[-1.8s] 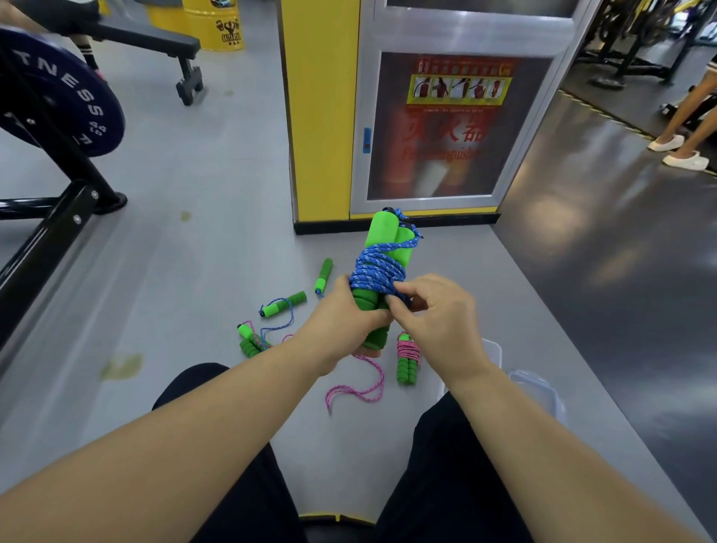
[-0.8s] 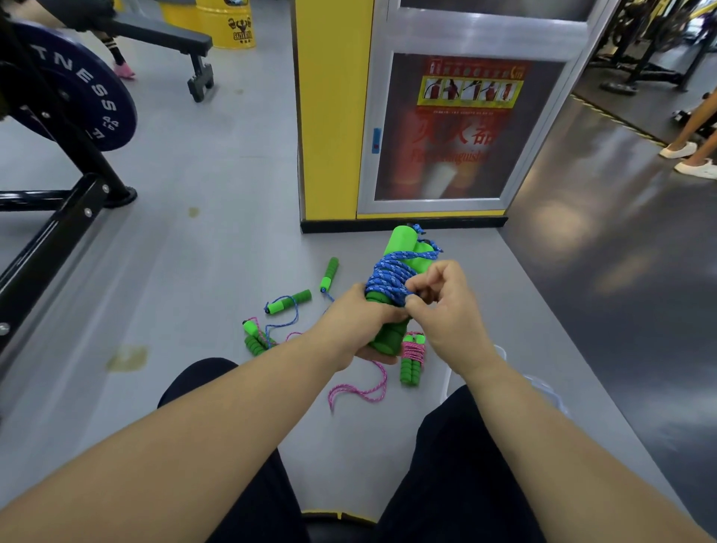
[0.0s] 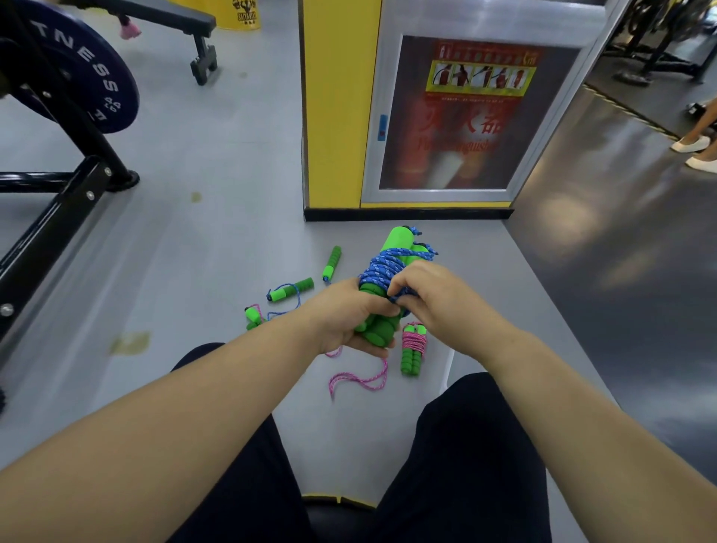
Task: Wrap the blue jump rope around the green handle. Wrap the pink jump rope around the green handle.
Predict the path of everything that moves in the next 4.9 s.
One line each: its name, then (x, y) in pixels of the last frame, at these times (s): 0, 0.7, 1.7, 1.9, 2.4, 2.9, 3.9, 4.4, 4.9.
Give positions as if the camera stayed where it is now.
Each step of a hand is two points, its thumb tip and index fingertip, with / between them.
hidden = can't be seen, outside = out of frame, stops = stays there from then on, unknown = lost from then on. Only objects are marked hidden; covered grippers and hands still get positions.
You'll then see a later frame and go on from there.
coiled blue jump rope with green handles: (388, 274) (383, 267) (378, 263) (373, 267) (384, 306) (408, 357) (388, 329) stops
pink jump rope with green handles: (356, 378) (356, 378) (356, 378) (356, 378) (356, 378) (356, 378) (356, 378) (312, 324) (300, 324)
left hand: (396, 312)/(393, 301) (390, 301)/(397, 293) (388, 271)/(381, 270) (381, 275)/(377, 273) (394, 330)/(397, 321) (388, 354)/(384, 360) (343, 352)/(340, 347) (295, 349)/(298, 345) (281, 338)/(269, 334)
right hand: (396, 294)/(390, 292) (388, 296)/(383, 299) (383, 292)/(387, 298) (376, 300)/(382, 305) (385, 309)/(377, 308) (402, 354)/(402, 359) (363, 337)/(364, 326) (353, 352)/(351, 344) (319, 369)/(308, 352)

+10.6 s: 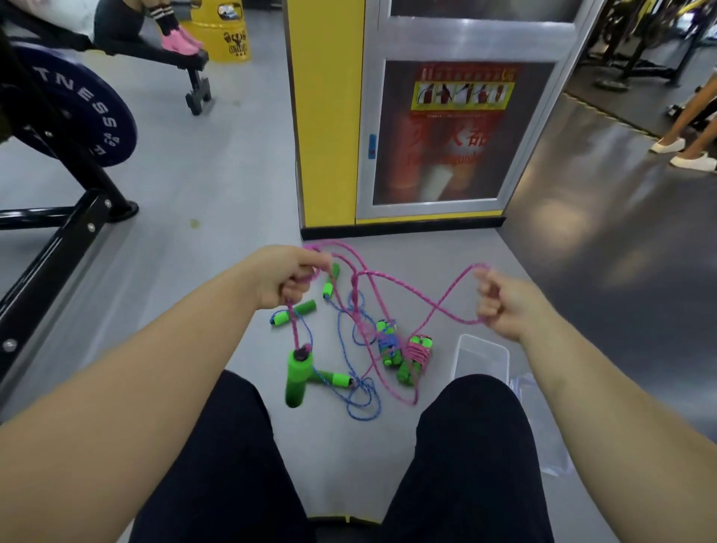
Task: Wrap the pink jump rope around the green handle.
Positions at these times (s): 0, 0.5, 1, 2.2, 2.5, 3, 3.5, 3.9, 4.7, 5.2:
pink jump rope with green handles: (358, 297) (345, 271) (332, 266) (334, 316) (358, 332) (343, 323) (372, 353) (402, 302) (367, 314) (359, 298)
left hand: (329, 265)/(325, 275) (374, 221)/(376, 237) (280, 247)/(283, 250) (381, 291)/(371, 274) (369, 281)/(374, 303) (386, 265)/(398, 303) (308, 347)/(304, 347) (437, 295)/(439, 286) (393, 282)/(379, 289) (372, 285)/(362, 313)
right hand: (483, 276)/(471, 274) (358, 268)/(351, 259) (444, 299)/(437, 291) (376, 281)/(373, 295) (401, 286)/(398, 283) (375, 303)/(372, 278) (442, 235)/(456, 245) (420, 157)/(428, 180) (387, 259)/(397, 283) (458, 246)/(456, 256)

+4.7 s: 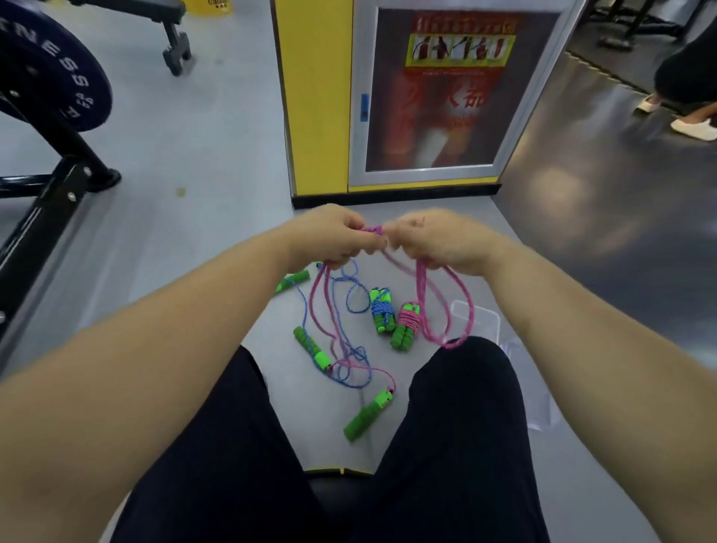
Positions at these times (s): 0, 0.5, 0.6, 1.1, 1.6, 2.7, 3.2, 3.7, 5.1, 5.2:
pink jump rope with green handles: (358, 274) (350, 260) (347, 279) (352, 264) (332, 289) (354, 288) (372, 307) (348, 301) (365, 314) (349, 319)
left hand: (385, 241)/(370, 249) (364, 246)/(353, 274) (395, 233)/(387, 258) (392, 240)/(381, 254) (322, 305)/(317, 329) (342, 190)/(354, 216) (352, 302)/(361, 298) (372, 298)/(372, 313) (387, 312)/(382, 313) (370, 316)/(363, 319)
right hand: (379, 217)/(389, 243) (452, 206)/(449, 217) (400, 209)/(389, 226) (390, 177)/(372, 206) (471, 216)/(474, 211) (351, 291)/(352, 283) (372, 228)/(376, 255) (370, 244)/(376, 269) (412, 214)/(416, 203) (429, 221)/(427, 218)

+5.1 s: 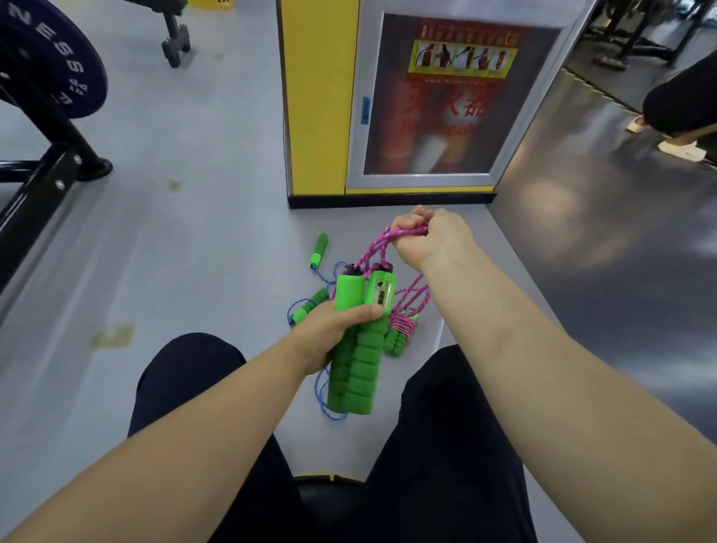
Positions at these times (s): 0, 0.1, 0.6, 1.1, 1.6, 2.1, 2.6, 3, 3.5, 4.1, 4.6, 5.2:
pink jump rope with green handles: (363, 319) (346, 324) (304, 289) (317, 293) (327, 300) (329, 311) (334, 313) (333, 312) (329, 313) (302, 267) (324, 264) (362, 301)
left hand: (386, 318)/(380, 319) (368, 321)/(360, 324) (326, 310)/(326, 308) (338, 308)/(342, 302) (349, 316)/(353, 309) (333, 331)/(349, 330) (341, 329)/(357, 328) (334, 332)/(355, 330) (333, 342)/(350, 335) (294, 295)/(323, 303) (326, 285)/(337, 288) (327, 294)/(333, 295)
right hand: (415, 220)/(420, 209) (431, 227)/(429, 224) (367, 248)/(359, 246) (354, 248)/(349, 261) (357, 239)/(359, 254) (351, 239)/(359, 253) (356, 279)/(353, 298) (350, 278)/(349, 285) (360, 271)/(354, 298) (396, 248)/(364, 274) (366, 296)/(367, 293) (355, 274)/(353, 271)

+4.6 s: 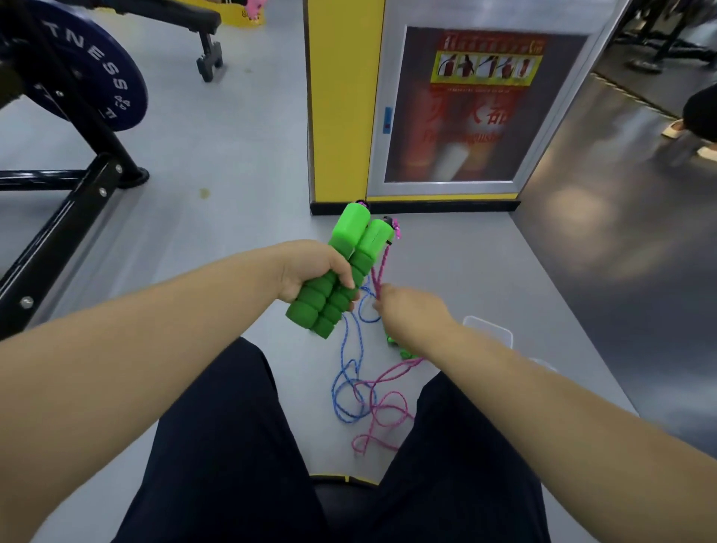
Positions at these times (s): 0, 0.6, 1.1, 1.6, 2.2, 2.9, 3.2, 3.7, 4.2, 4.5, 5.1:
pink jump rope with green handles: (344, 269) (379, 305) (331, 244) (390, 283) (309, 193) (410, 251) (370, 234) (380, 260) (408, 295) (367, 263) (352, 241)
left hand: (345, 289)/(355, 292) (346, 297)/(352, 299) (319, 270)/(314, 270) (371, 291)/(378, 279) (296, 213)/(295, 210) (400, 278)/(396, 269) (375, 265)/(370, 233) (357, 265)/(356, 246) (400, 320)/(394, 296) (364, 295)/(366, 244) (353, 271)/(345, 258)
right hand: (384, 300)/(384, 298) (373, 279)/(371, 275) (374, 317)/(373, 316) (397, 240)/(393, 242) (394, 313)/(404, 320) (456, 223)/(429, 222) (383, 292)/(387, 316) (365, 298)/(391, 305) (409, 269)/(408, 280) (423, 301)/(424, 314) (374, 317)/(378, 268)

